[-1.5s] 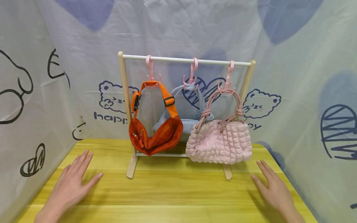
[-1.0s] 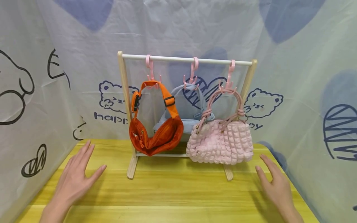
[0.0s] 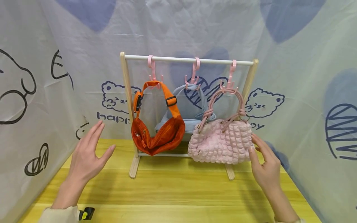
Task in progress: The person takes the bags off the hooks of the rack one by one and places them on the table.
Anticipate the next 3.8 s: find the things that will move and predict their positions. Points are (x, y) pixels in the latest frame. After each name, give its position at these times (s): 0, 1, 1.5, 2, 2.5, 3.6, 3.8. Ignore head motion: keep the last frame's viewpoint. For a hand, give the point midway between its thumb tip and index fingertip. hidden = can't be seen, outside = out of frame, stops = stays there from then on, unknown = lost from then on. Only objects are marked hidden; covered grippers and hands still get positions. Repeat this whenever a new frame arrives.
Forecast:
left hand: (112, 133) (126, 108) (132, 98) (138, 86) (145, 77) (153, 67) (154, 65)
right hand: (246, 140) (222, 117) (211, 105) (200, 98) (187, 94) (161, 89) (160, 88)

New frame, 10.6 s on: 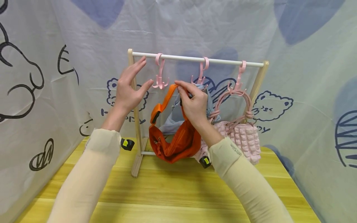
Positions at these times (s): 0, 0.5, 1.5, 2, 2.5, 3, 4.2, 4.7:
orange waist bag: (176, 146) (175, 147) (174, 147) (175, 148) (171, 150) (171, 154) (170, 157) (166, 160)
left hand: (150, 73) (146, 93) (152, 119) (151, 122) (145, 124) (142, 129) (138, 131) (136, 130)
right hand: (176, 86) (176, 86) (175, 81) (178, 81) (187, 87) (192, 100) (189, 131) (182, 141)

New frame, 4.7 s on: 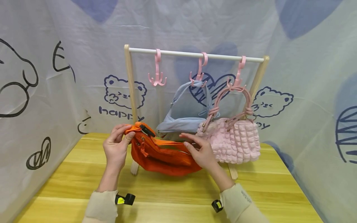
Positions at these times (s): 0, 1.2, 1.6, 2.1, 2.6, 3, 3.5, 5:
orange waist bag: (165, 158) (156, 159) (156, 159) (154, 163) (144, 170) (133, 176) (116, 181) (93, 183)
left hand: (134, 128) (125, 125) (124, 125) (120, 130) (109, 138) (99, 144) (85, 149) (72, 156)
right hand: (181, 138) (180, 162) (182, 159) (184, 157) (177, 158) (167, 160) (152, 163) (127, 167)

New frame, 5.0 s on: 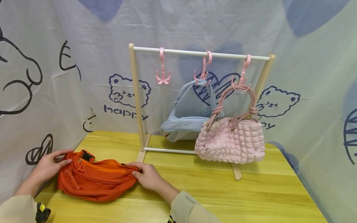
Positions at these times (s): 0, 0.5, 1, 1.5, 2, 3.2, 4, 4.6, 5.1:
left hand: (78, 153) (79, 155) (77, 156) (79, 155) (87, 150) (120, 140) (140, 120) (157, 106) (169, 96)
right hand: (131, 165) (133, 167) (132, 168) (136, 166) (142, 162) (173, 148) (199, 129) (214, 104) (212, 84)

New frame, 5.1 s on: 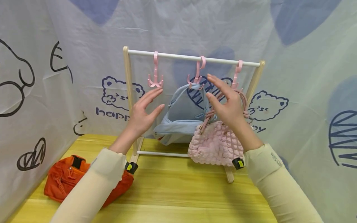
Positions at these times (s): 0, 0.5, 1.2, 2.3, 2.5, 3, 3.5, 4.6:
left hand: (163, 99) (171, 96) (185, 90) (186, 89) (185, 88) (186, 86) (187, 83) (190, 80)
right hand: (205, 87) (205, 68) (200, 64) stops

